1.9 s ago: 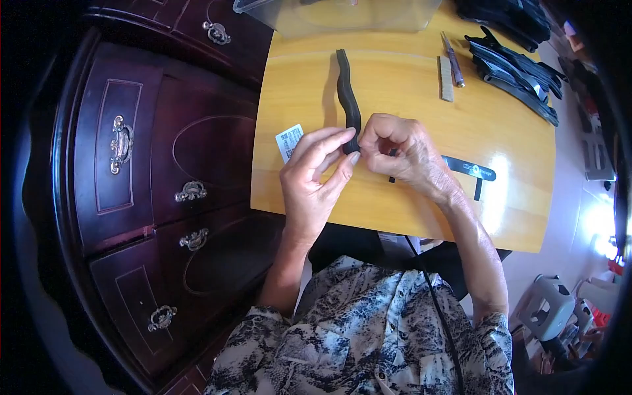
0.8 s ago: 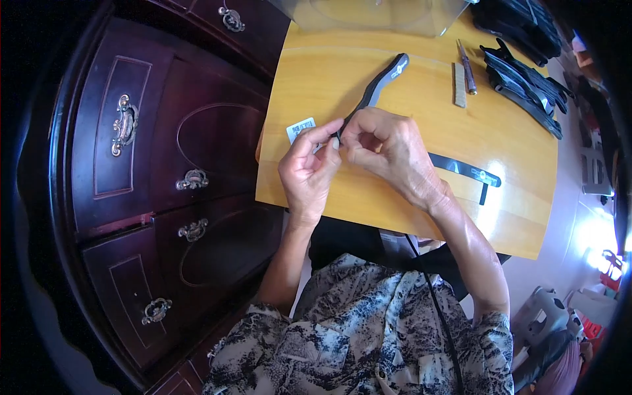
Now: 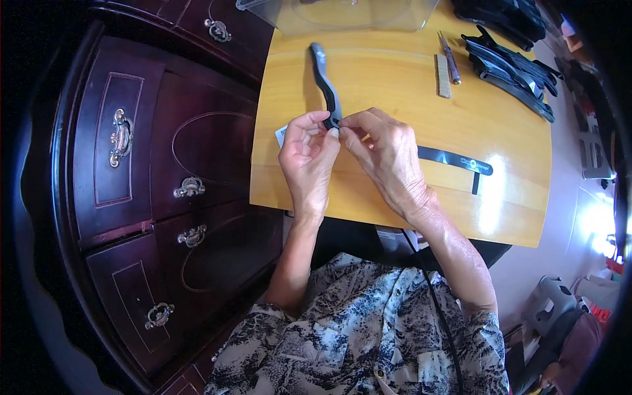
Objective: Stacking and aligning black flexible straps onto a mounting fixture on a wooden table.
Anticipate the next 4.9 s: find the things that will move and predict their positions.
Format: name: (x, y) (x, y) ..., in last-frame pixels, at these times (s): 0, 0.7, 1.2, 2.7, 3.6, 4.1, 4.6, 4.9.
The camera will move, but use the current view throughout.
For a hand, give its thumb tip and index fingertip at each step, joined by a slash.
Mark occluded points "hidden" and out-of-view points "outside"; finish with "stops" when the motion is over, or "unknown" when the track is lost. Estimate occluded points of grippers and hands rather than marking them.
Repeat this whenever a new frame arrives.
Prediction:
stack of black straps: (325, 86) (328, 90) (330, 90) (336, 90) (429, 163) (366, 100) (353, 77) (353, 70)
black strap with white logo: (327, 86) (330, 90) (331, 90) (342, 74) (545, 89) (573, 181) (575, 251) (568, 269)
left hand: (335, 131)/(323, 114) (337, 142)/(326, 120) (326, 132)/(317, 118) (332, 121)/(314, 104) (373, 229)/(374, 213) (329, 162)/(333, 154) (323, 120)/(323, 108) (325, 107)/(326, 95)
right hand: (348, 133)/(352, 129) (348, 144)/(351, 134) (332, 139)/(341, 126) (352, 65)/(352, 71) unknown

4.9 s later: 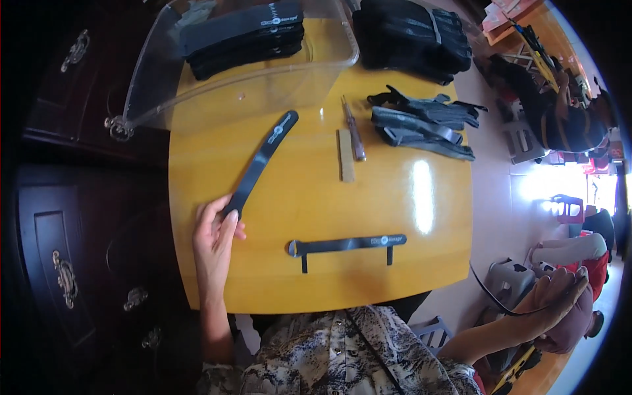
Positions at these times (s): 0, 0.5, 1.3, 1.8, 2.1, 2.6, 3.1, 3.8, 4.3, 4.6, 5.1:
black strap with white logo: (499, 304) (454, 349) (318, 344) (340, 293) (348, 280) (354, 262) (352, 256) stops
left hand: (235, 214)/(234, 198) (225, 218)/(220, 201) (306, 345)/(315, 335) (296, 294)/(300, 283) (299, 282)/(301, 274) (295, 269)/(298, 257) (290, 265)/(289, 252) (290, 262)/(289, 252) (290, 261)/(289, 252) (289, 262)/(287, 253) (297, 260)/(294, 251)
right hand: (559, 313)/(579, 284) (490, 312)/(491, 303) (330, 361)/(329, 328) (388, 295)/(386, 295) (405, 279)/(400, 277) (419, 254)/(415, 256) (415, 250)/(413, 250) (413, 248)/(410, 250) (412, 246)/(410, 248) (410, 245)/(408, 249) (416, 242)/(413, 246)

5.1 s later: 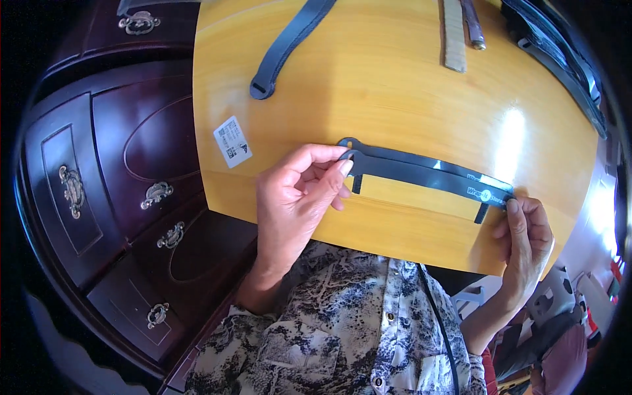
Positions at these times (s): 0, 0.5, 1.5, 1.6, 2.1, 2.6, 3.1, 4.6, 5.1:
left hand: (346, 168)/(346, 153) (338, 162)/(341, 155) (345, 159)/(340, 159) (343, 161)/(339, 159) (343, 160)/(340, 154) (343, 156)/(340, 152) (343, 158)/(341, 153) (330, 155)/(328, 149) (333, 155)/(330, 148)
right hand: (517, 200)/(510, 204) (517, 200)/(511, 202) (518, 201)/(512, 203) (518, 200)/(512, 202) (517, 200)/(510, 203) (517, 200)/(512, 205) (518, 200)/(512, 204) (505, 200)/(501, 211) (506, 197)/(502, 211)

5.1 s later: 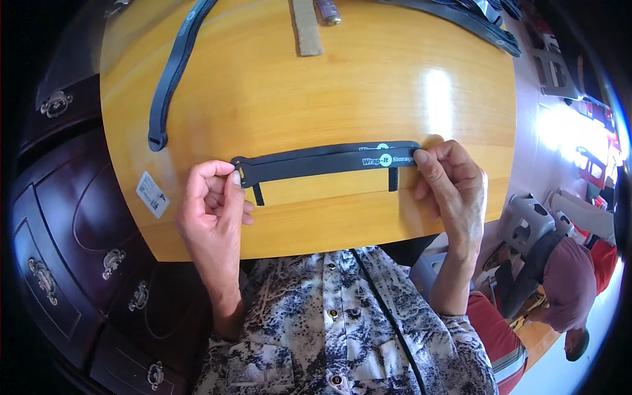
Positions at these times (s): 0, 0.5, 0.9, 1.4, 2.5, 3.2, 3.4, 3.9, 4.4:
black strap with white logo: (327, 164) (328, 162) (327, 162) (319, 160) (320, 161) (319, 162) (319, 163) (348, 158) (333, 166)
left hand: (236, 175)/(231, 170) (240, 175)/(236, 169) (241, 177)/(235, 168) (393, 166)/(409, 142) (401, 160)/(406, 151) (399, 157)/(398, 152) (398, 156)/(395, 152) (366, 151)/(362, 148) (372, 149)/(375, 146)
right hand: (421, 153)/(424, 168) (423, 150)/(426, 165) (420, 155)/(428, 168) (413, 165)/(426, 169) (423, 151)/(419, 152) (422, 153)/(420, 151) (422, 157)/(420, 151) (416, 153)/(415, 150) (400, 152)/(414, 152)

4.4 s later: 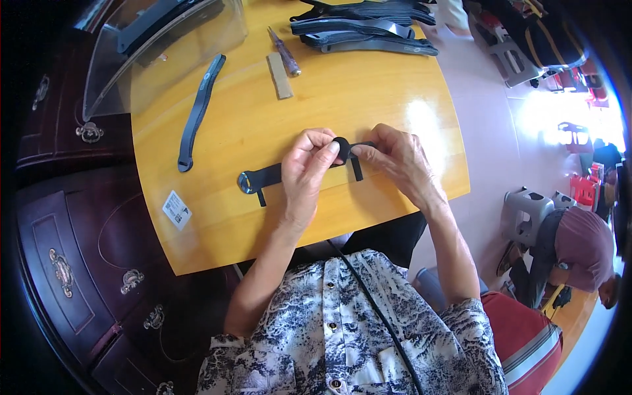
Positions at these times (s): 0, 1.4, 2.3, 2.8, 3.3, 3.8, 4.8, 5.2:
black strap with white logo: (311, 163) (240, 183) (327, 247) (319, 210) (310, 185) (307, 179) (301, 176) (302, 176)
left hand: (334, 146)/(337, 145) (166, 201)/(175, 190) (336, 273)/(317, 200) (268, 230)/(278, 217) (246, 200)/(248, 195) (251, 200)/(247, 198) (243, 196)/(248, 184) (245, 194)/(240, 189)
right hand: (359, 149)/(373, 149) (338, 149)/(347, 143) (336, 254)/(339, 233) (374, 200)/(366, 202) (373, 170)/(372, 171) (373, 162)/(375, 164) (377, 156)/(380, 157) (377, 153)/(381, 156)

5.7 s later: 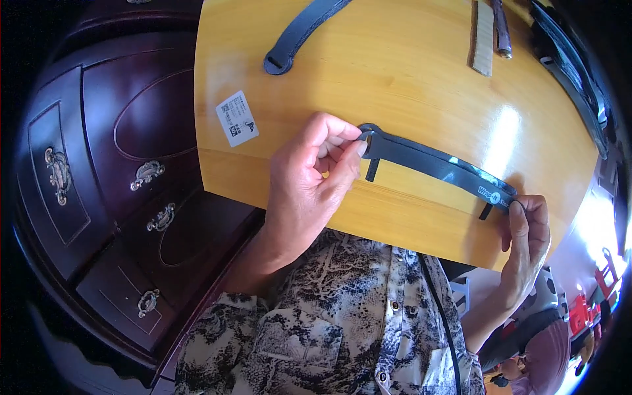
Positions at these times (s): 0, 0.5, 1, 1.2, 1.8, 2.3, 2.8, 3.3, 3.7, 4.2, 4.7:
black strap with white logo: (441, 169) (440, 169) (438, 173) (438, 174) (437, 181) (438, 179) (439, 179) (439, 177) (432, 177) (439, 180) (437, 181)
left hand: (363, 147)/(357, 140) (360, 148)/(352, 144) (359, 151)/(348, 148) (357, 151)/(346, 149) (349, 159)/(349, 152) (346, 152)/(346, 146) stops
right hand: (521, 201)/(514, 204) (519, 202)/(515, 205) (517, 206)/(514, 209) (517, 207)/(514, 211) (515, 215)/(512, 219) (502, 208)/(504, 213) (500, 208)/(504, 216) (502, 208)/(504, 216) (502, 208)/(504, 218) (504, 207)/(504, 220) (500, 208)/(507, 222)

